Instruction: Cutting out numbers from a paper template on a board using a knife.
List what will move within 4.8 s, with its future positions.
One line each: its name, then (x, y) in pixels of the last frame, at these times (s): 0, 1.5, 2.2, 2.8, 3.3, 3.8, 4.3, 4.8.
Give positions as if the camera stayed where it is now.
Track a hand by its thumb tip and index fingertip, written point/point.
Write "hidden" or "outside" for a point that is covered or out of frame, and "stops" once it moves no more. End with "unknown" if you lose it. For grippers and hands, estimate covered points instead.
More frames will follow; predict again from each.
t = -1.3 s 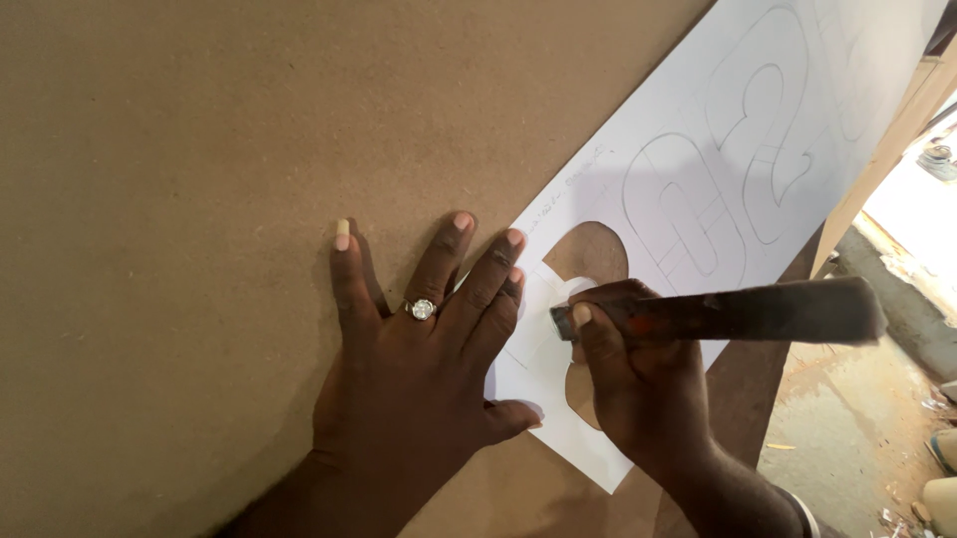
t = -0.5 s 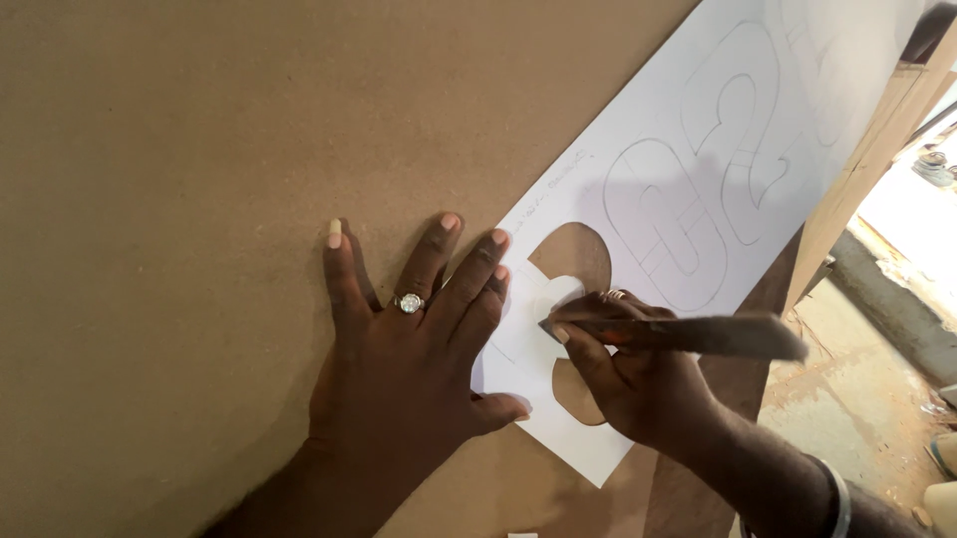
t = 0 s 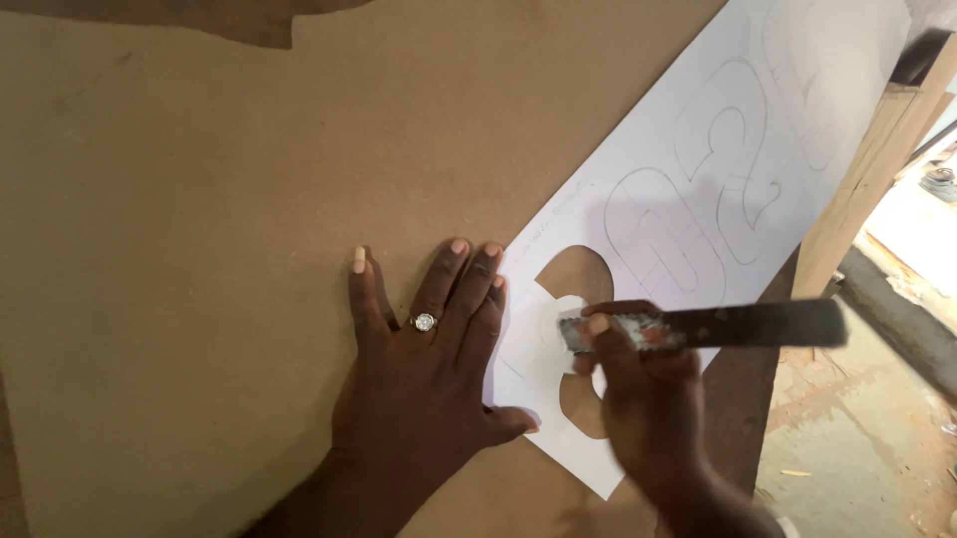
long flat metal knife: (703, 327) (660, 317) (650, 322) (644, 331) (638, 344) (633, 359) (665, 344) (692, 321)
left hand: (529, 424)/(490, 284) (545, 411)/(470, 277) (543, 414)/(469, 275) (541, 418)/(471, 274) (540, 421)/(474, 274) (540, 421)/(477, 272) (537, 420)/(477, 273) (543, 423)/(482, 278)
right hand: (583, 327)/(571, 329) (552, 302)/(540, 307) (535, 322)/(524, 334) (530, 344)/(525, 341) (538, 360)/(530, 349) (547, 374)/(542, 367) (561, 385)/(551, 377) (582, 323)/(575, 323)

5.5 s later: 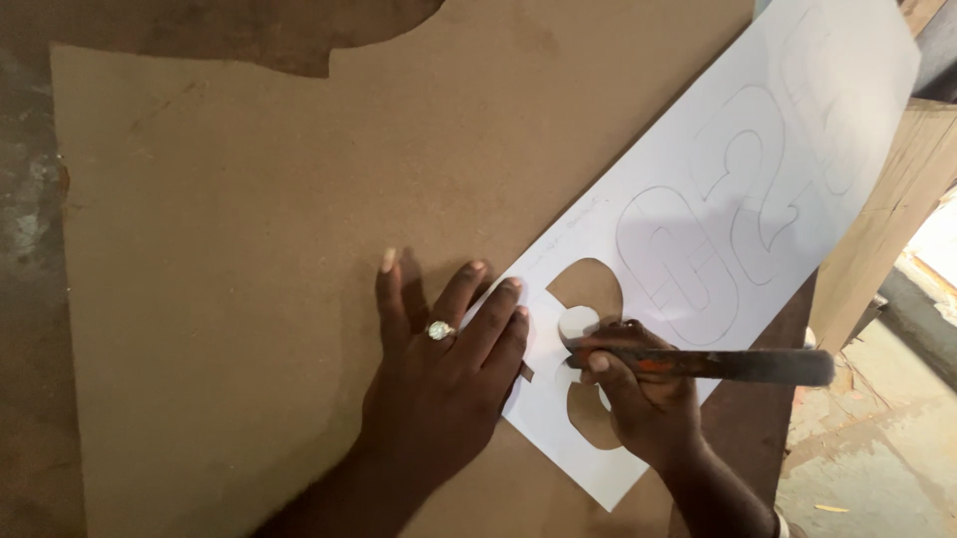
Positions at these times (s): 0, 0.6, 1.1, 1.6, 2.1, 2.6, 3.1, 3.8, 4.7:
long flat metal knife: (700, 363) (729, 377) (725, 378) (725, 379) (724, 382) (725, 384) (700, 293) (670, 304) (743, 327)
small curved paper cutout: (541, 332) (596, 293) (556, 318) (571, 328) (568, 420) (565, 518) hidden hidden hidden
left hand: (516, 353)/(513, 305) (565, 295)/(569, 283) (536, 349)/(522, 336) (537, 338)/(525, 332) (526, 358)/(532, 332) (494, 497)/(533, 486) (530, 420)/(538, 339) (529, 427)/(537, 340) (538, 430)/(537, 316)
right hand: (595, 354)/(580, 345) (633, 371)/(617, 358) (634, 372)/(617, 362) (635, 370)/(617, 362) (632, 378)/(615, 367) (628, 376)/(612, 367) (567, 304)/(562, 301) (561, 310)/(561, 305) (609, 329)/(600, 329)

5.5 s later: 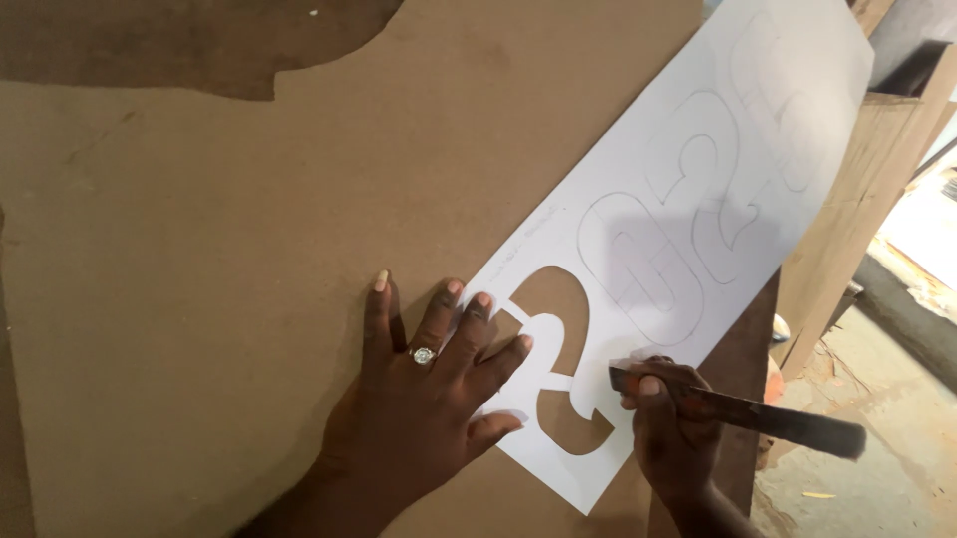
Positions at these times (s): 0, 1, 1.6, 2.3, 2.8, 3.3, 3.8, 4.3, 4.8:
long flat metal knife: (736, 411) (706, 474) (766, 354) (759, 335) (764, 315) (762, 311) (754, 326) (741, 338) (784, 308)
white paper number template: (668, 250) (683, 222) (635, 197) (635, 186) stops
left hand: (522, 425)/(518, 333) (600, 402)/(618, 310) (602, 366)/(595, 301) (601, 360)/(589, 297) (602, 361)/(591, 296) (599, 356)/(592, 291) (602, 355)/(594, 289) stops
right hand: (651, 383)/(644, 368) (664, 394)/(664, 362) (662, 331)/(652, 321) (665, 318)/(656, 318) (666, 309)/(649, 327) (657, 314)/(645, 330) (652, 328)/(637, 342) (642, 341)/(633, 357) (672, 315)/(665, 298)

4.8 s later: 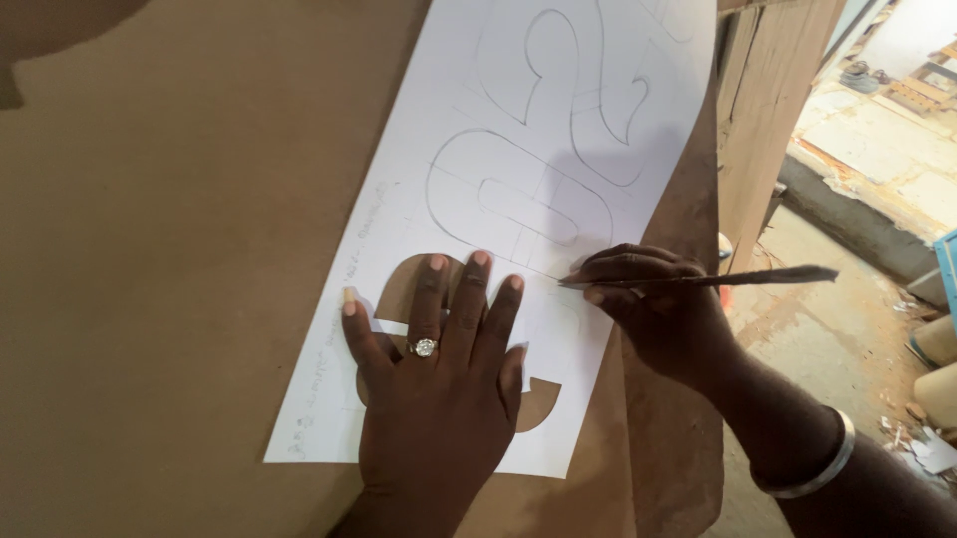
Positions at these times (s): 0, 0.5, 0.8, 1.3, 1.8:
long flat metal knife: (697, 279) (675, 294) (672, 290) (646, 279) (645, 261)
white paper number template: (540, 158) (566, 169) stops
right hand: (590, 297)/(582, 280) (571, 311)/(571, 297) (572, 308)/(570, 297) (571, 300)/(566, 297) (575, 299)/(567, 292)

